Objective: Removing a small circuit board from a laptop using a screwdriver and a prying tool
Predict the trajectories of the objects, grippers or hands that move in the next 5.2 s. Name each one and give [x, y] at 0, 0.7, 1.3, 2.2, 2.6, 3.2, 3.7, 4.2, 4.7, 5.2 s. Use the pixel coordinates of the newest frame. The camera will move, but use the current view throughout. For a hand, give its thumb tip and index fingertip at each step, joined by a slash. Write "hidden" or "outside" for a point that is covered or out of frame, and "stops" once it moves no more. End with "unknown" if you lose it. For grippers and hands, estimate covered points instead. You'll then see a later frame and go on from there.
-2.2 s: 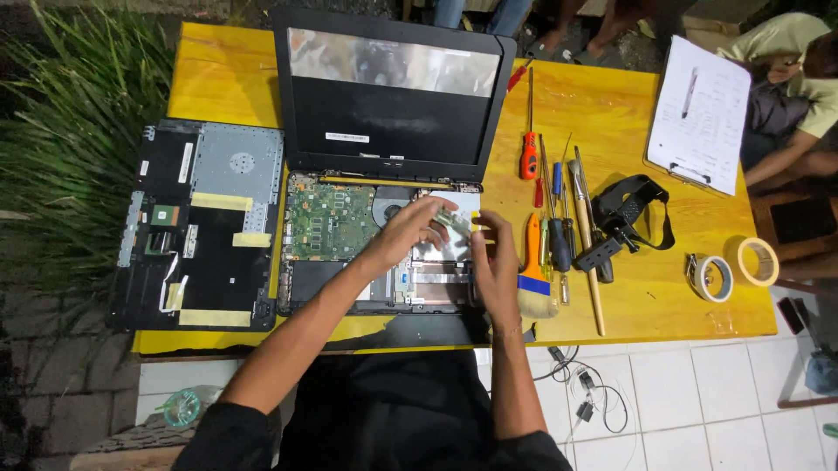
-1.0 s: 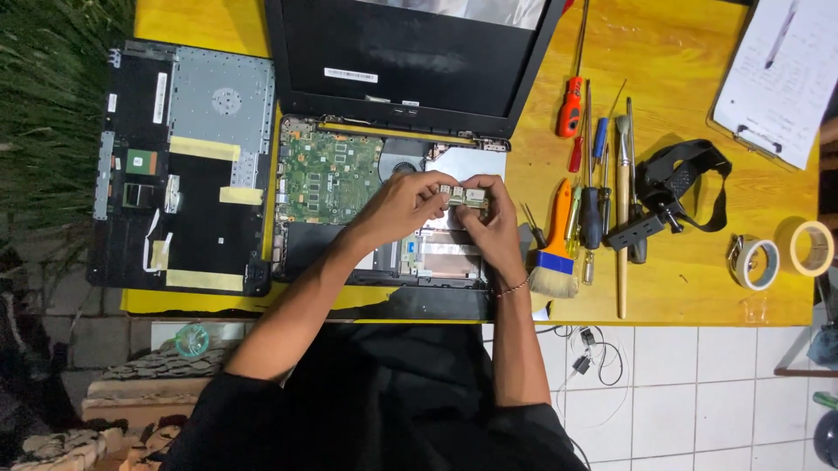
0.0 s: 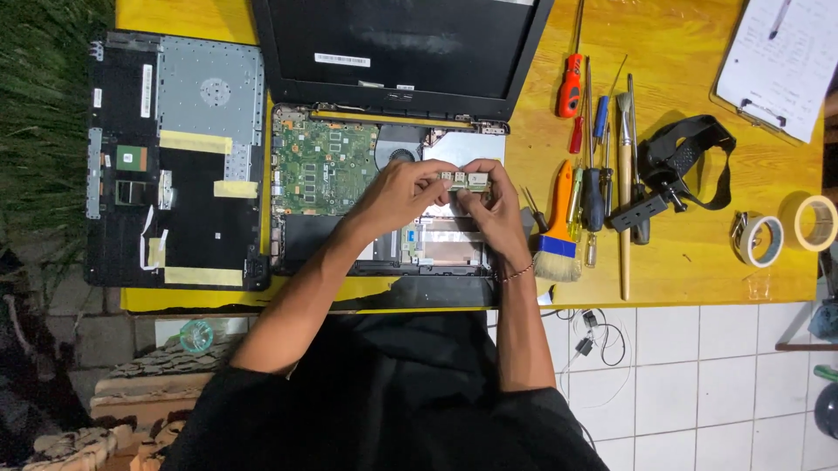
black tweezers-like prying tool: [538, 216] [538, 216] [538, 216] [531, 209] [529, 206] [508, 222] [532, 206] [511, 214] stops
right hand: [463, 192]/[469, 166] [464, 193]/[470, 168] [462, 189]/[466, 166] [542, 194]/[545, 186] [533, 217]/[533, 213] [525, 197]/[515, 186] [519, 198]/[508, 189] [495, 205]/[499, 199] [488, 205]/[492, 200] [486, 205]/[491, 200]

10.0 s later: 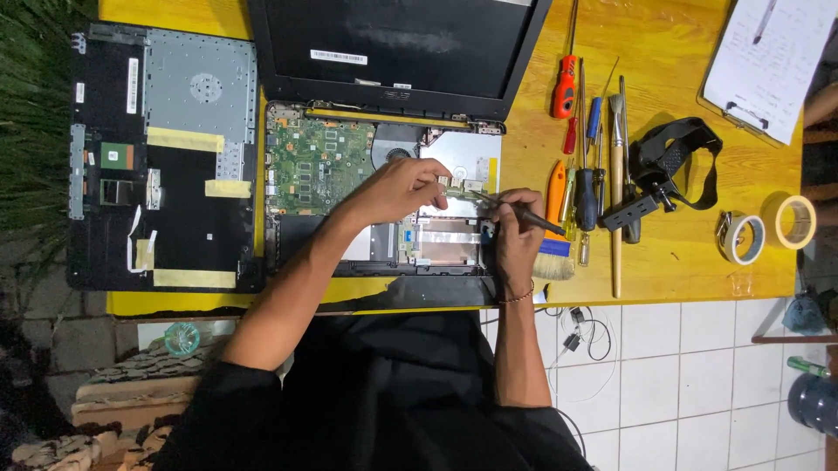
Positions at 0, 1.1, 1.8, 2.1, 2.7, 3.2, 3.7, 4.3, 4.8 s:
black tweezers-like prying tool: [520, 212] [511, 217] [503, 221] [504, 220] [503, 221] [503, 221] [504, 219] [505, 221] [491, 224]
left hand: [439, 188]/[448, 179] [438, 186]/[450, 181] [444, 193]/[448, 191] [442, 194]/[444, 192] [444, 194]/[451, 190] [443, 192]/[450, 189] [448, 191]/[447, 194] [440, 192]/[439, 193] [436, 190]/[434, 193]
right hand: [504, 200]/[504, 200] [491, 196]/[500, 189] [472, 203]/[490, 203] [470, 203]/[488, 202] [470, 204]/[486, 205] [470, 204]/[485, 203] [478, 200]/[489, 200] [486, 205]/[499, 203] [468, 207]/[476, 209]

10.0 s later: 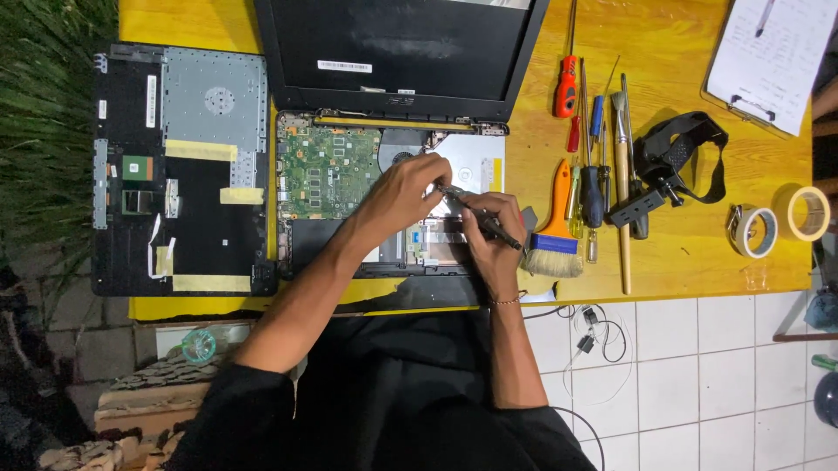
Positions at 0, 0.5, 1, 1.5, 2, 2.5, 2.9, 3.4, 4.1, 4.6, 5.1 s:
black tweezers-like prying tool: [487, 222] [487, 221] [487, 221] [486, 220] [487, 222] [487, 225] [487, 222] [481, 229] stops

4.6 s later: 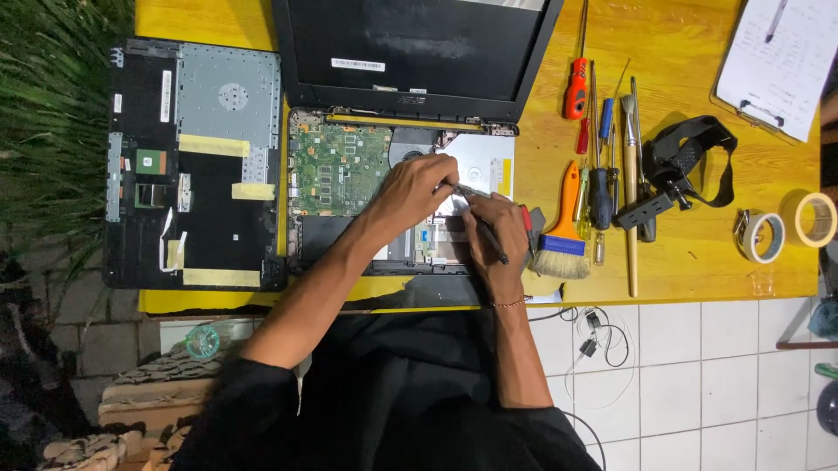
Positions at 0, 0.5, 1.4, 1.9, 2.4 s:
black tweezers-like prying tool: [487, 233] [488, 233] [539, 242] [587, 265] [577, 258]
left hand: [448, 182]/[444, 190] [448, 185]/[448, 186] [457, 181]/[462, 176] stops
right hand: [464, 209]/[470, 207] [466, 211]/[472, 208] [536, 212]/[527, 204] [585, 244]/[581, 233] [551, 249]/[571, 247]

